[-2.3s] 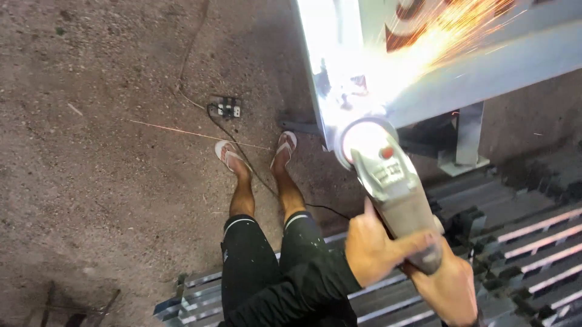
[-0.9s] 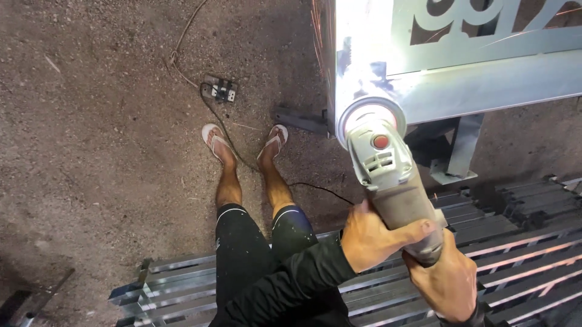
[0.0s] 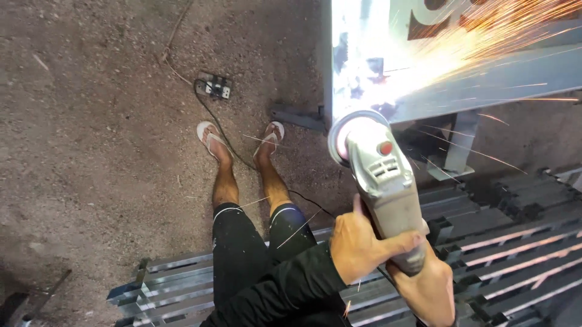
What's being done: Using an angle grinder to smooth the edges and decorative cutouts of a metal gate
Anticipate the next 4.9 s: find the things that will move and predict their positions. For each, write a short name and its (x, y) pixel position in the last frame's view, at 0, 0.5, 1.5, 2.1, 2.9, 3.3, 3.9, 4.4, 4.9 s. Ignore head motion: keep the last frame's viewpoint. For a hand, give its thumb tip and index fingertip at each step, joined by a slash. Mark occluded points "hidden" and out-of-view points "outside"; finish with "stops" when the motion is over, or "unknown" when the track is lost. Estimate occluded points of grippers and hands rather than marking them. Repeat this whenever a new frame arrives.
gray angle grinder: (386, 188) (393, 183) (390, 175) (387, 175) (383, 189) (382, 182) (363, 213) (271, 239) (232, 208)
left hand: (419, 237)/(368, 208) (421, 234)/(380, 202) (420, 224)/(400, 195) (417, 223)/(395, 195) (410, 237)/(362, 210) (413, 231)/(366, 196) (393, 275)/(358, 241) (278, 322)/(270, 252) (273, 293)/(256, 236)
right hand: (390, 264)/(410, 237) (396, 259)/(423, 236) (400, 251)/(433, 239) (398, 248)/(429, 233) (387, 265)/(401, 244) (384, 260)/(400, 240) (328, 280)/(343, 270) (192, 301)/(222, 283) (113, 255)/(163, 243)

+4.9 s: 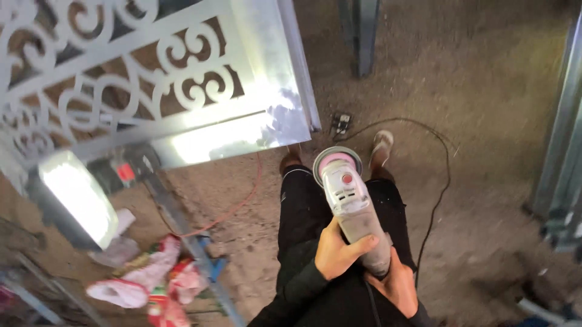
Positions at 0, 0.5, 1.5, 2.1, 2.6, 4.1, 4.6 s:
gray angle grinder: (352, 210) (297, 198) (293, 196) (290, 197) (287, 184) (271, 178) (291, 157)
left hand: (372, 237)/(357, 216) (296, 218)/(291, 199) (292, 211)/(289, 194) (291, 228)/(289, 210) (287, 204)/(285, 190) (267, 195)/(273, 180) (271, 174)/(283, 157)
right hand: (365, 270)/(385, 241) (291, 250)/(299, 241) (271, 250)/(299, 237) (291, 215)/(290, 225) (272, 245)/(294, 244) (265, 224)/(285, 215) (282, 216)/(309, 202)

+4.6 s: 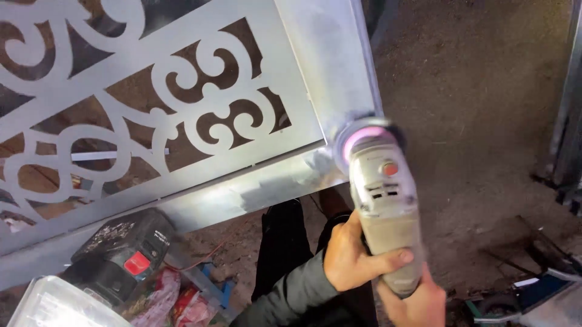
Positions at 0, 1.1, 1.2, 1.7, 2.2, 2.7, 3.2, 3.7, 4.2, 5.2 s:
gray angle grinder: (385, 204) (425, 171) (419, 176) (432, 153) (405, 177) (416, 170) (436, 159) (413, 170) (421, 127) (417, 183)
left hand: (407, 255)/(389, 213) (470, 233)/(436, 187) (467, 232)/(433, 185) (469, 229)/(431, 174) (450, 233)/(421, 191) (461, 230)/(426, 182) (480, 231)/(437, 177) (477, 218)/(454, 185) (478, 194)/(435, 145) (483, 230)/(467, 206)
right hand: (382, 281)/(407, 252) (488, 222)/(492, 178) (486, 222)/(491, 180) (481, 217)/(494, 178) (470, 229)/(474, 185) (474, 224)/(483, 190) (484, 223)/(495, 191) (490, 212)/(494, 171) (488, 188)/(497, 139) (489, 220)/(492, 177)

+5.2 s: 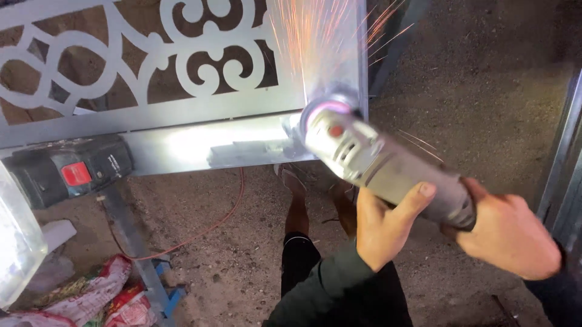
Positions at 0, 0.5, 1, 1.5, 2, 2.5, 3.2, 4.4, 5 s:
gray angle grinder: (382, 163) (406, 150) (383, 181) (409, 164) (400, 177) (405, 178) (373, 178) (381, 148) (335, 165)
left hand: (430, 185)/(421, 173) (438, 193)/(413, 160) (427, 213)/(409, 188) (453, 203)/(425, 171) (448, 214)/(426, 188) (456, 214)/(435, 184) (407, 210)/(394, 181) (400, 192)/(383, 158) (355, 205)/(344, 174)
right hand: (447, 229)/(457, 187) (441, 234)/(463, 199) (432, 251)/(448, 215) (447, 244)/(466, 208) (444, 254)/(463, 221) (446, 255)/(466, 219) (423, 249)/(442, 211) (413, 231)/(435, 196) (376, 243)/(396, 215)

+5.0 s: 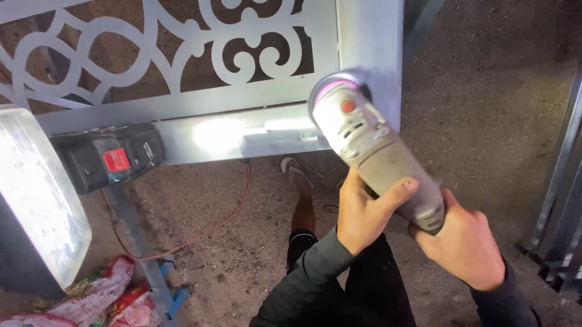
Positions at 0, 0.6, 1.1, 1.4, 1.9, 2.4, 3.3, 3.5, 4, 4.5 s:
gray angle grinder: (376, 151) (333, 166) (344, 161) (343, 165) (379, 158) (401, 164) (439, 160) (415, 152) (425, 120) (436, 119)
left hand: (413, 183)/(391, 157) (350, 202)/(339, 175) (364, 199)/(351, 168) (367, 201)/(353, 175) (400, 198)/(379, 169) (413, 209)/(389, 179) (472, 201)/(432, 171) (477, 168)/(439, 151) (481, 135)/(437, 127) (486, 145)/(441, 136)
right hand: (415, 228)/(433, 201) (349, 243)/(376, 228) (362, 240)/(386, 222) (366, 243)/(388, 227) (387, 238)/(411, 225) (392, 248)/(417, 233) (448, 246)/(476, 217) (471, 221)/(488, 185) (495, 183)/(506, 141) (494, 190)/(510, 152)

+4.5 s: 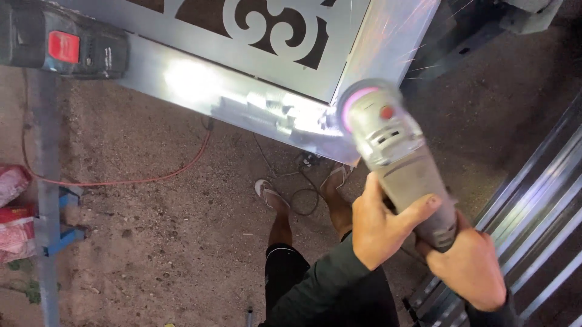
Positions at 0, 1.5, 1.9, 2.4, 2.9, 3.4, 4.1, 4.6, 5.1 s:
gray angle grinder: (400, 163) (433, 139) (431, 141) (424, 139) (434, 103) (413, 143) (423, 158) (438, 169) (356, 233)
left hand: (431, 200)/(398, 179) (488, 171)/(439, 152) (489, 157)/(451, 142) (478, 168)/(430, 145) (486, 148)/(434, 127) (467, 156)/(433, 142) (473, 184)/(453, 168) (474, 221)/(428, 209) (403, 275)/(364, 248)
right hand: (417, 244)/(441, 218) (483, 215)/(506, 171) (511, 197)/(513, 148) (504, 190)/(511, 151) (505, 170)/(520, 126) (503, 181)/(503, 138) (518, 203)/(511, 144) (456, 211)/(462, 196) (390, 253)/(395, 241)

